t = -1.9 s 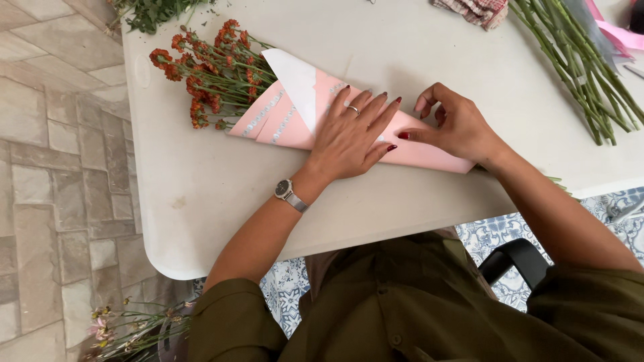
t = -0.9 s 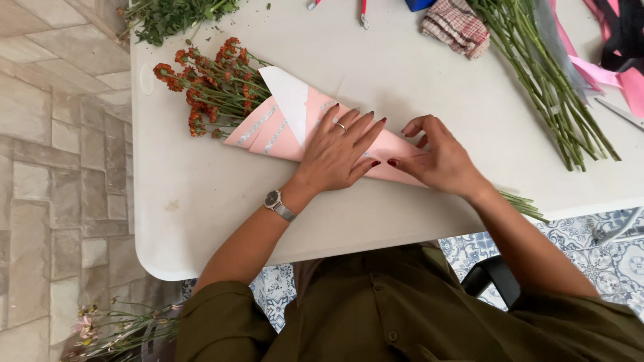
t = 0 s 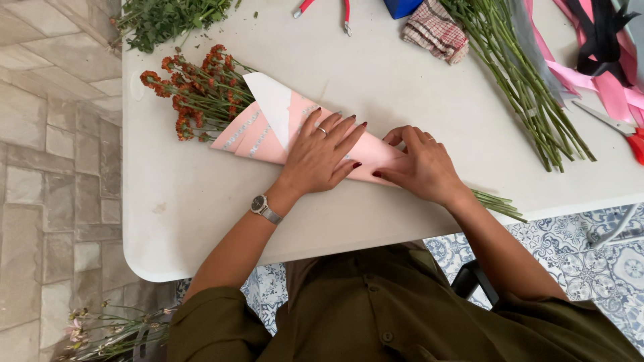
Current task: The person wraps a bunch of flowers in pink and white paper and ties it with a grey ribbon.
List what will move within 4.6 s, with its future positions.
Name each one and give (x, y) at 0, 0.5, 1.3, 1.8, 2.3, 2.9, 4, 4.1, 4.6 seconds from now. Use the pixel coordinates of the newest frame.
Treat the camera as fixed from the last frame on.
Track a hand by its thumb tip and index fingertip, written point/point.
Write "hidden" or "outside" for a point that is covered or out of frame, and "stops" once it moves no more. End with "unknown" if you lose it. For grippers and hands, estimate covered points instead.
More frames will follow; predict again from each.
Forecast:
bouquet of orange flowers in pink and white paper: (294, 133) (293, 133) (296, 133) (297, 132) (297, 132) (297, 125) (304, 123) stops
grey satin ribbon: (530, 52) (530, 52) (530, 52) (534, 44) (534, 43) (543, 9) outside outside (377, 86)
left hand: (357, 161)/(365, 127) (356, 160)/(364, 127) (357, 161)/(366, 127) (361, 160)/(366, 125) (362, 161)/(367, 126) (374, 153)/(379, 121) (459, 80)/(476, 22) (472, 63)/outside (311, 61)/(318, 68)
right hand: (379, 173)/(389, 141) (374, 173)/(384, 137) (438, 142)/(448, 104) (543, 50)/(546, 53) (533, 52)/(544, 54) (560, 15)/(564, 37) outside outside (425, 23)/(427, 27)

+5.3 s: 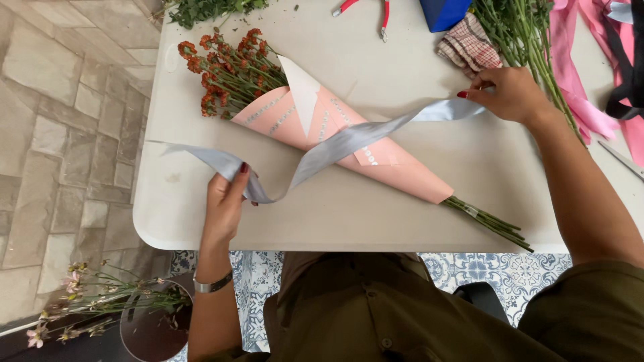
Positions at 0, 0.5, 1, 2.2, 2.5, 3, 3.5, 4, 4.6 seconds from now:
bouquet of orange flowers in pink and white paper: (322, 126) (322, 126) (322, 126) (322, 126) (322, 126) (328, 121) (312, 96) (311, 105) (310, 117)
grey satin ribbon: (337, 144) (356, 135) (361, 137) (415, 158) (432, 173) (454, 197) (491, 202) (481, 210) (457, 196)
left hand: (243, 167)/(250, 178) (297, 159)/(277, 136) (336, 157)/(337, 154) (343, 194)/(354, 206) (384, 224)/(362, 207) (388, 162)/(415, 146) (384, 131)/(403, 112) (378, 149)/(401, 130) (384, 218)/(374, 196)
right hand: (466, 94)/(475, 95) (404, 133)/(392, 112) (408, 130)/(413, 133) (501, 113)/(514, 117) (483, 133)/(490, 131) (529, 173)/(531, 170) (635, 200)/outside (505, 162)/(502, 151) (459, 133)/(456, 128)

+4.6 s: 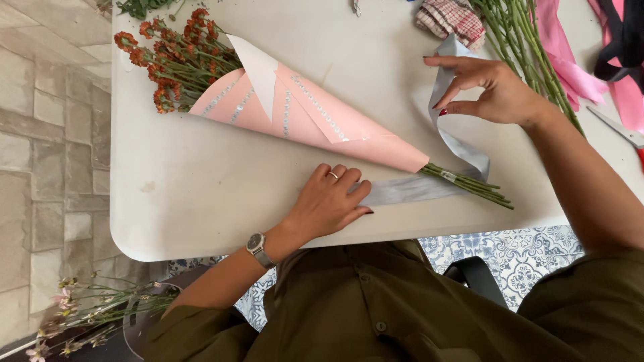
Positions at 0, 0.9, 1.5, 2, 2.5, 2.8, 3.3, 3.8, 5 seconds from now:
grey satin ribbon: (443, 184) (331, 158) (313, 156) (300, 155) (293, 147) (287, 123) (302, 103) (311, 101) (320, 123)
left hand: (371, 208)/(359, 188) (235, 229)/(234, 228) (244, 224)/(219, 242) (161, 208)/(152, 210) (192, 107)/(195, 108) (228, 83)/(234, 78) (259, 27)/outside (290, 92)/(288, 102) (288, 98)/(285, 106)
right hand: (443, 113)/(439, 108) (404, 70)/(409, 74) (399, 27)/(390, 1) unknown

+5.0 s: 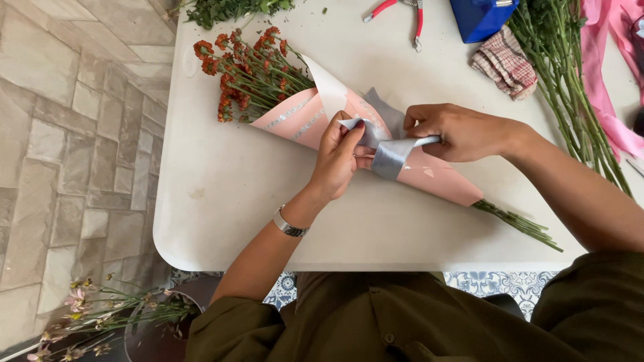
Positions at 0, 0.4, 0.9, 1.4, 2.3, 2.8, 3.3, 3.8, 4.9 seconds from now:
grey satin ribbon: (390, 153) (394, 146) (397, 127) (403, 157) (396, 164) (397, 165) (400, 165) (398, 166) (407, 160)
left hand: (361, 126)/(356, 132) (358, 122)/(352, 129) (336, 106)/(332, 114) (274, 107)/(266, 119) (366, 159)/(371, 161) (365, 146)/(368, 155) (359, 141)/(365, 151) (353, 141)/(367, 140) (391, 167)/(407, 163)
right hand: (424, 145)/(423, 148) (411, 158)/(419, 143) (461, 131)/(458, 131) (508, 193)/(493, 202) (422, 169)/(431, 159) (429, 175)/(443, 180) (434, 182)/(445, 185) (421, 170)/(414, 175) (405, 149)/(412, 135)

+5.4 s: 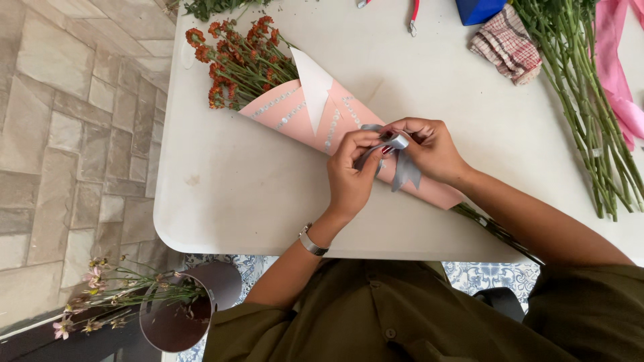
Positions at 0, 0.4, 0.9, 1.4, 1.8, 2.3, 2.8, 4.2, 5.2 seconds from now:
grey satin ribbon: (394, 144) (390, 141) (388, 144) (384, 151) (384, 154) (386, 151) (380, 152) (383, 147) (397, 164)
left hand: (378, 147)/(377, 134) (379, 140)/(343, 103) (381, 149)/(368, 156) (375, 149)/(361, 163) (376, 148)/(363, 159) (374, 141)/(363, 156) (366, 144)/(351, 163) (369, 146)/(360, 136) (414, 149)/(423, 128)
right hand: (391, 132)/(381, 132) (390, 140)/(388, 127) (388, 124)/(384, 127) (377, 137)/(379, 136) (397, 158)/(385, 156) (381, 155)/(387, 144) (387, 148)/(391, 147) (421, 125)/(414, 122) (421, 168)/(412, 167)

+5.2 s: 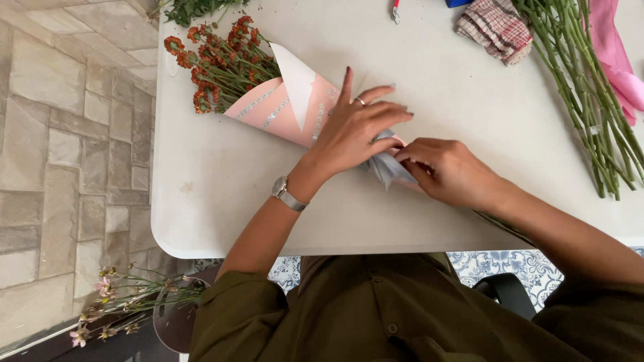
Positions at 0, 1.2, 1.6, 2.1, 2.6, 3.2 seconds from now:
grey satin ribbon: (383, 159) (369, 146) stops
left hand: (401, 142)/(407, 120) (344, 161)/(345, 156) (371, 168)/(363, 138) (351, 162)/(362, 133) (293, 167)/(268, 146) (274, 129)/(271, 127)
right hand: (408, 161)/(399, 161) (392, 145)/(389, 141) (380, 156)/(382, 137) (390, 158)/(393, 151) (430, 201)/(442, 168) (460, 202)/(460, 187)

